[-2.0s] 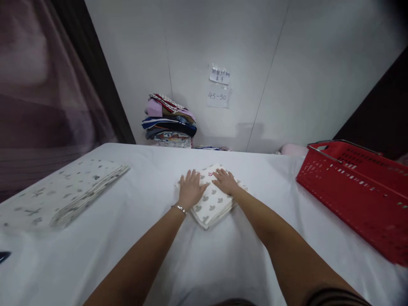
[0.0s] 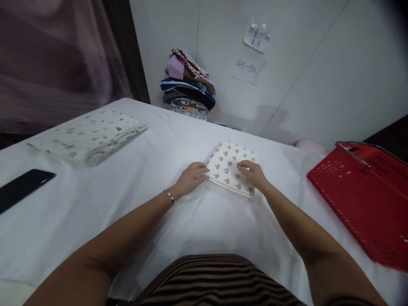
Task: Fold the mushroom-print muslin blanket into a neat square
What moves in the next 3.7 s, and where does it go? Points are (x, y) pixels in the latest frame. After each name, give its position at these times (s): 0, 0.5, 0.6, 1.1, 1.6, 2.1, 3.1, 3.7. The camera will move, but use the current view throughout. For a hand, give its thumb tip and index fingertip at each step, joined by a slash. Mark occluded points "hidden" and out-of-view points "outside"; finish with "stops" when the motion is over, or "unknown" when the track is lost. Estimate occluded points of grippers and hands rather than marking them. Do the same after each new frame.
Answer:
left hand: (208, 176)/(209, 171) (214, 179)/(216, 178) (215, 178)/(217, 178) (214, 183)/(217, 180) (215, 177)/(217, 177) (214, 177)/(217, 178) (220, 178)/(220, 181) (219, 179)/(220, 183)
right hand: (239, 166)/(236, 166) (234, 188)/(233, 188) (234, 187)/(233, 188) (232, 193)/(232, 191) (237, 188)/(234, 187) (236, 189)/(233, 187) (248, 191)/(244, 188) (250, 191)/(244, 188)

